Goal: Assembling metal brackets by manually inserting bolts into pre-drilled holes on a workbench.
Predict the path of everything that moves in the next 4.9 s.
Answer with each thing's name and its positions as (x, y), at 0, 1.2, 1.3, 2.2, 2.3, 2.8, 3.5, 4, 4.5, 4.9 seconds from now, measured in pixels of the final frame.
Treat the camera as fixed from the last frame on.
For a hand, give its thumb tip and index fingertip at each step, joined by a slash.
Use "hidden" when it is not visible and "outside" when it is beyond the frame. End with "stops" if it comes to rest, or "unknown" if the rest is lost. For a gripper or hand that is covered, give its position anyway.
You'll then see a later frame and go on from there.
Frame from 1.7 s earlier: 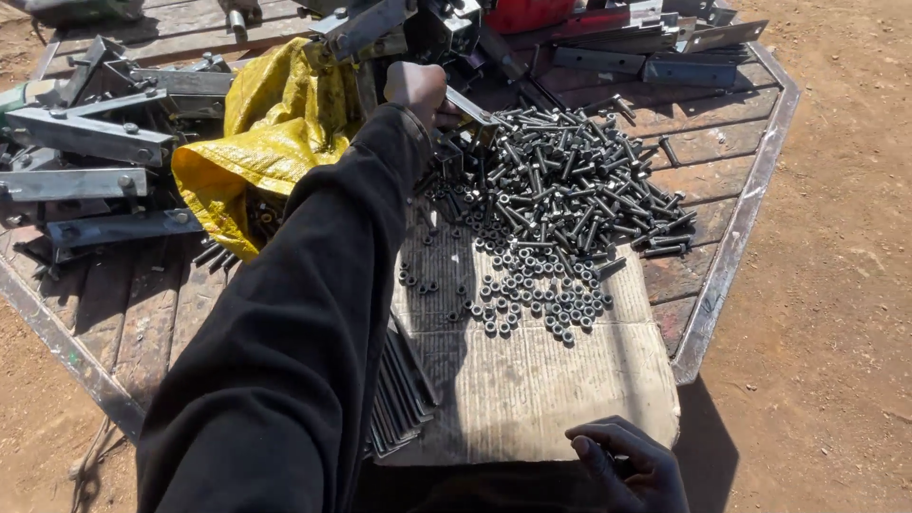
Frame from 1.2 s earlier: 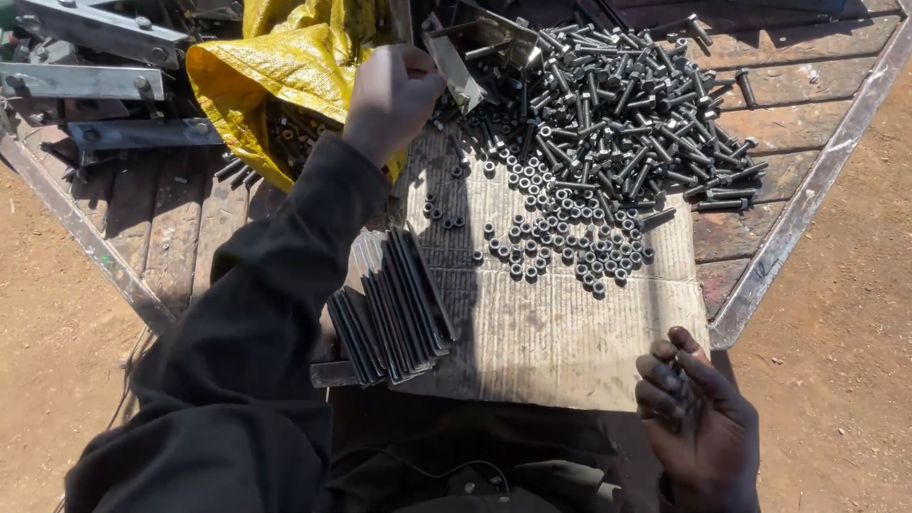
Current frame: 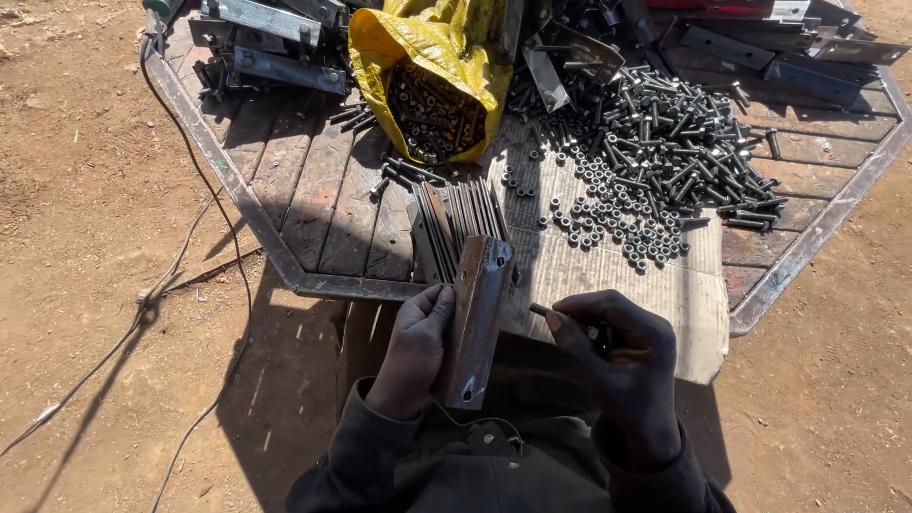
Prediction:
rusty angle bracket: (476, 322) (490, 344) (491, 348) (414, 312) (409, 307) (396, 312) (383, 312) (416, 322) (426, 333) (432, 327)
pair of steel bolts: (570, 325) (541, 291) (539, 288) (414, 308) (428, 311) (427, 319) hidden hidden hidden hidden
pair of long steel bolts: hidden hidden hidden hidden hidden hidden (413, 133) (432, 263) (463, 292) (451, 350)
left hand: (450, 290)/(468, 299) (472, 310)/(493, 322) (471, 311)/(491, 322) (394, 300)/(418, 300) (386, 297)/(410, 303) (387, 300)/(406, 308) (398, 290)/(411, 287) (440, 302)/(433, 281) (437, 312)/(426, 280) (437, 304)/(427, 282)
right hand: (549, 318)/(552, 317) (542, 300)/(532, 259) (539, 296)/(527, 271) (426, 414)/(417, 368) (431, 376)/(418, 315) (437, 180)/(452, 176) (415, 135)/(424, 149) (428, 283)/(426, 280) (465, 311)/(448, 284) (457, 348)/(459, 349)

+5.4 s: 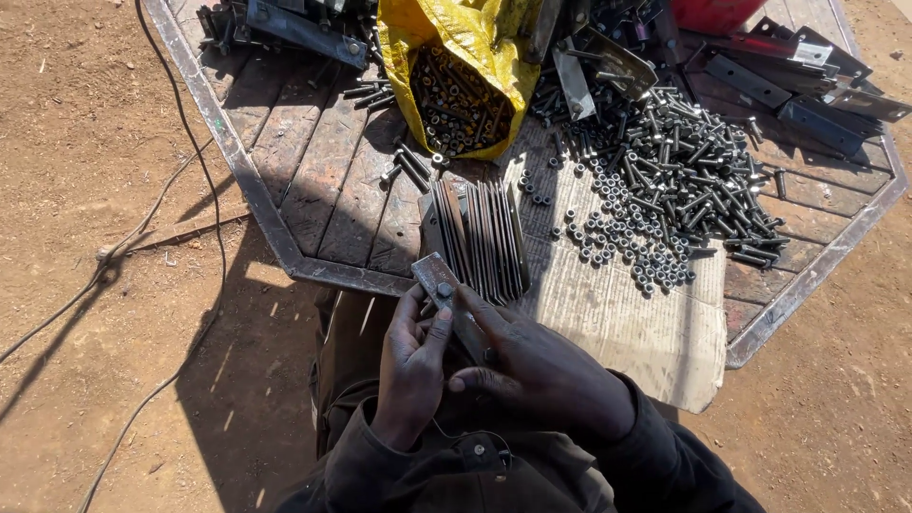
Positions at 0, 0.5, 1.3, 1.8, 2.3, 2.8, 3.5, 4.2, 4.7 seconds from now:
rusty angle bracket: (456, 311) (595, 64) (589, 50) (594, 63) stops
gray angle bracket: hidden (431, 236) (431, 236) (435, 243) (409, 221) (411, 283) (449, 307) (434, 304) (408, 298)
pair of long steel bolts: (463, 316) (572, 73) hidden hidden hidden hidden hidden hidden hidden
few steel bolts: hidden (410, 164) (410, 164) (405, 143) (399, 122) (447, 160) (461, 277) (496, 318) (412, 325)
left hand: (448, 309)/(445, 275) (464, 297)/(454, 258) (422, 270)/(422, 251) (426, 255)/(430, 249) (428, 239)/(432, 227) (399, 254)/(415, 259) (435, 266)/(446, 287) (414, 261)/(430, 283) (396, 259)/(414, 285)
right hand: (451, 384)/(454, 277) (599, 95)/(592, 76) (589, 69)/(609, 55) (405, 169)/(385, 148) (409, 145)/(391, 115) (425, 189)/(422, 172) (456, 279)/(437, 206) (507, 240)/(473, 245) (421, 333)/(390, 340)

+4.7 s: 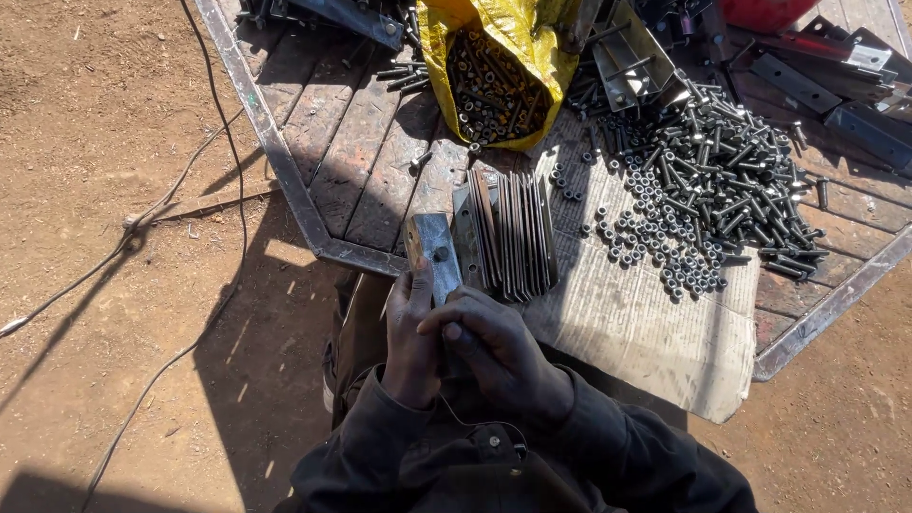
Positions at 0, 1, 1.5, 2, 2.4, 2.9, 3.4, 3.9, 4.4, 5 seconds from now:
gray angle bracket: (439, 288) (464, 304) (495, 328) (529, 366) (518, 358) (510, 364) (510, 364) (468, 319) (467, 316) (567, 222)
few steel bolts: (449, 316) (472, 295) hidden hidden hidden hidden hidden hidden hidden hidden
pair of steel bolts: hidden hidden (606, 227) (529, 275) (514, 293) (506, 297) (511, 301) (514, 372) (515, 369) (548, 260)
left hand: (428, 248)/(443, 275) (460, 268)/(475, 269) (499, 298)/(506, 287) (538, 336)/(525, 288) (521, 334)/(508, 293) (513, 342)/(507, 302) (515, 341)/(509, 292) (459, 295)/(451, 274) (458, 295)/(450, 273) (522, 294)/(513, 247)
right hand: (453, 325)/(420, 329) (606, 156)/(621, 134) (609, 204)/(590, 200) (517, 275)/(521, 259) (516, 303)/(508, 275) (511, 302)/(518, 280) (510, 311)/(505, 248) (523, 392)/(512, 382) (526, 392)/(510, 376) (567, 268)/(564, 202)

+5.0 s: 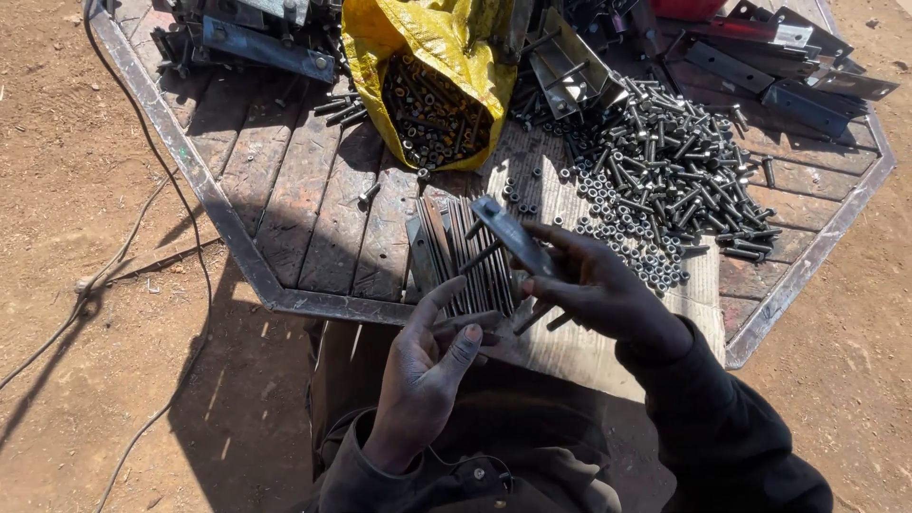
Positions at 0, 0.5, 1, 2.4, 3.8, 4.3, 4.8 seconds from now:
gray angle bracket: (519, 245) (652, 39) (622, 50) (633, 80) stops
gray angle bracket: (423, 261) (423, 261) (423, 261) (411, 276) (430, 365) (436, 376) (453, 400)
pair of long steel bolts: hidden hidden hidden (420, 126) (441, 377) (447, 375) (458, 406)
left hand: (480, 329)/(467, 279) (442, 319)/(448, 303) (425, 302)/(431, 288) (385, 270)/(393, 252) (399, 322)/(409, 328) (429, 329)/(416, 325) (444, 342)/(449, 352)
right hand: (524, 291)/(514, 224) (654, 56)/(668, 59) (617, 62)/(618, 68) (439, 130)/(437, 116) (462, 419)/(453, 406) (468, 368)/(477, 330) (572, 260)/(570, 263)

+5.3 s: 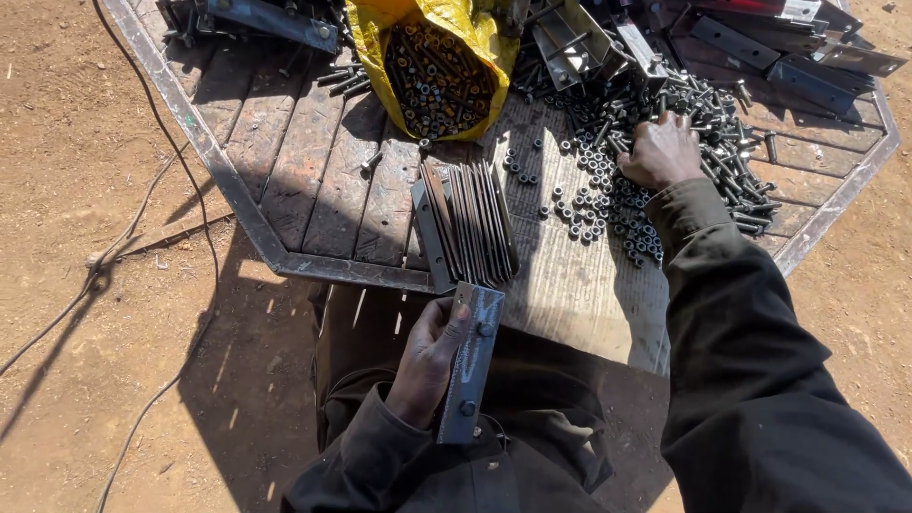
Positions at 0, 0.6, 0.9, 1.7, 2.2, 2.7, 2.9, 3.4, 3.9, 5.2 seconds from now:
gray angle bracket: (470, 363) (468, 364) (468, 362) (479, 384) (457, 344) (438, 330) (434, 327) (466, 285) (576, 178) (618, 34)
pair of steel bolts: hidden (685, 140) (617, 169) (449, 312) (496, 333) (484, 378) (479, 365) (525, 290) (571, 214) hidden
left hand: (464, 313)/(474, 303) (474, 327)/(472, 304) (475, 322)/(474, 309) (476, 330)/(477, 301) (446, 313)/(425, 274) (424, 307)/(408, 273) (418, 304)/(405, 276) (462, 276)/(441, 240) (555, 221)/(520, 160) (446, 218)/(427, 215)
right hand: (621, 163)/(643, 149) (677, 127)/(688, 144) (607, 187)/(600, 168) (464, 310)/(447, 300) (503, 341)/(484, 325) (502, 389)/(485, 381) (475, 405)/(451, 335) (474, 370)/(501, 262) (590, 206)/(584, 170) (492, 197)/(497, 197)

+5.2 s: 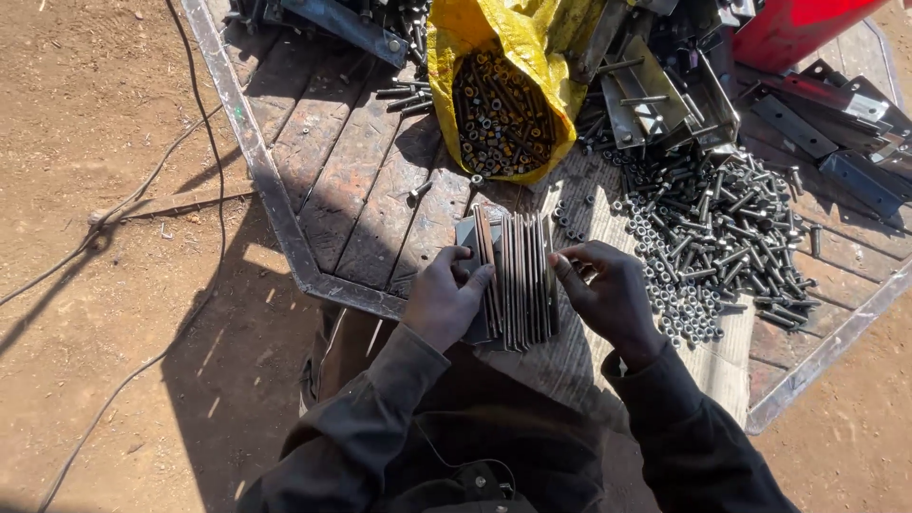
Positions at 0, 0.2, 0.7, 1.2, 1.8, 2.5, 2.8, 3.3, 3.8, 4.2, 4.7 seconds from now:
gray angle bracket: (472, 278) (464, 271) (460, 268) (458, 271) (441, 295) (527, 435) (527, 432) (485, 384) (469, 380) (470, 394) (455, 367)
pair of steel bolts: hidden hidden hidden hidden (716, 227) (561, 364) (563, 383) (518, 479) (465, 377) (467, 392) (453, 366)
left hand: (494, 265)/(471, 255) (477, 259)/(465, 252) (479, 258)/(460, 245) (470, 257)/(461, 243) (430, 262)/(438, 255) (562, 371)/(553, 381) (542, 369)/(544, 376) (471, 337)/(482, 331) (460, 335)/(468, 327) (471, 345)/(477, 352) (455, 323)/(463, 317)
right hand: (549, 257)/(552, 257) (622, 275)/(628, 274) (656, 256)/(668, 246) (667, 244)/(702, 243) (706, 240)/(710, 229) (560, 363)/(563, 343) (567, 378)/(557, 350) (530, 500)/(512, 471) (547, 268)/(550, 243) (526, 131)/(529, 126) (512, 88)/(528, 92)

